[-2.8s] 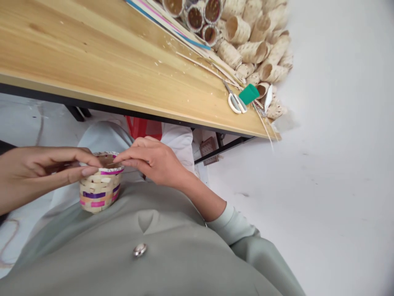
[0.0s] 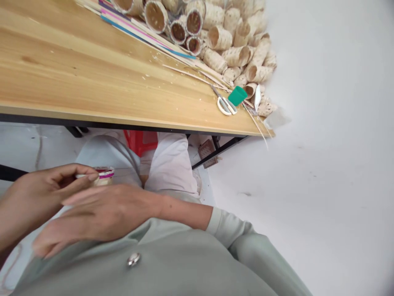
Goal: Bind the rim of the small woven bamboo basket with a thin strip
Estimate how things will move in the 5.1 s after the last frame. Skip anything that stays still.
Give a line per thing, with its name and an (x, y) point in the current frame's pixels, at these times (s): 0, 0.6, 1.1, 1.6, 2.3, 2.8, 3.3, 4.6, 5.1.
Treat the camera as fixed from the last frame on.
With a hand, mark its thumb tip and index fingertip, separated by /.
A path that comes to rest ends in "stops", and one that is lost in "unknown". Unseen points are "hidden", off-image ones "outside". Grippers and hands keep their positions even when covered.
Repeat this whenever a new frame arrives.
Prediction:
small woven bamboo basket with pink and purple bands: hidden (107, 193) (98, 198) (87, 204) (89, 207) (90, 207) (87, 207) (93, 197) (92, 198)
thin brown binding strip: hidden hidden (119, 176) hidden hidden (100, 186) hidden (127, 177) hidden

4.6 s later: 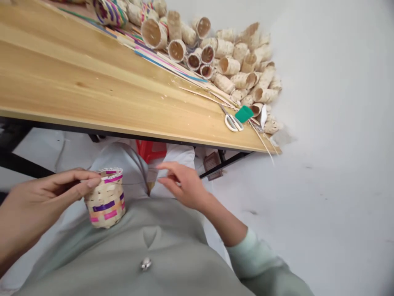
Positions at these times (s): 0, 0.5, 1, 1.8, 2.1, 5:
small woven bamboo basket with pink and purple bands: (106, 199) (106, 200) (116, 195) (167, 74) (161, 26) (168, 57)
thin brown binding strip: (137, 183) hidden hidden (180, 139) (185, 115) hidden
left hand: (92, 181)/(88, 179) (92, 177)/(100, 172) (107, 178)/(113, 185) (176, 32)/(165, 50) outside/(153, 8) (159, 37)/(163, 50)
right hand: (161, 178)/(158, 169) (118, 181)/(115, 186) (124, 177)/(124, 182) (195, 75)/(192, 68) (181, 60)/(182, 59) (177, 49)/(174, 57)

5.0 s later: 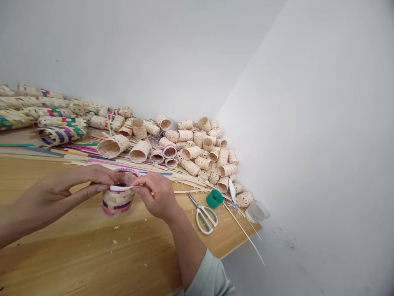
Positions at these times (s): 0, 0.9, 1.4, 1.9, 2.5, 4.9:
small woven bamboo basket with pink and purple bands: (118, 195) (118, 208) (120, 209) (123, 211) (112, 216) hidden
left hand: (105, 185)/(113, 185) (109, 198)/(116, 193) (110, 203)/(113, 203) (121, 203)/(118, 208) unknown
right hand: (130, 186)/(128, 187) (128, 191)/(126, 194) (126, 198)/(126, 204) (126, 203)/(130, 209) (111, 215)/(122, 214) unknown

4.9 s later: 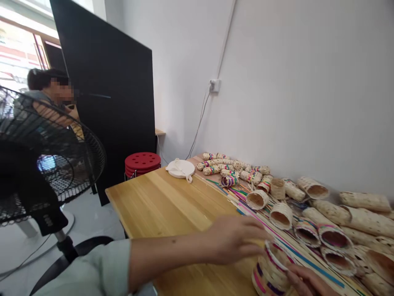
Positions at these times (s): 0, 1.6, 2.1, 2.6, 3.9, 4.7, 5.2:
small woven bamboo basket with pink and purple bands: hidden hidden (260, 262) (265, 268) (279, 229) (269, 246) (260, 251)

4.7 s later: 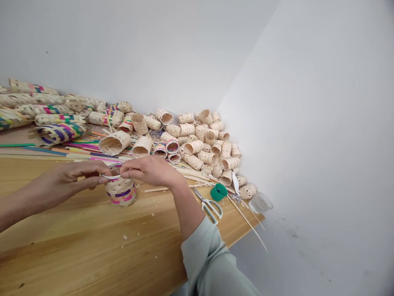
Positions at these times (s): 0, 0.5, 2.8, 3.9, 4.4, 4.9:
small woven bamboo basket with pink and purple bands: (121, 186) (114, 197) (110, 186) (109, 200) (97, 211) (102, 209)
left hand: (109, 178)/(111, 180) (114, 177)/(116, 181) (108, 169)/(110, 170) (111, 197)/(106, 207) (105, 206)/(107, 210) (106, 204)/(112, 207)
right hand: (120, 174)/(121, 178) (123, 174)/(123, 177) (142, 147)/(130, 145) (110, 202)/(108, 207) (106, 204)/(103, 211) (112, 204)/(108, 211)

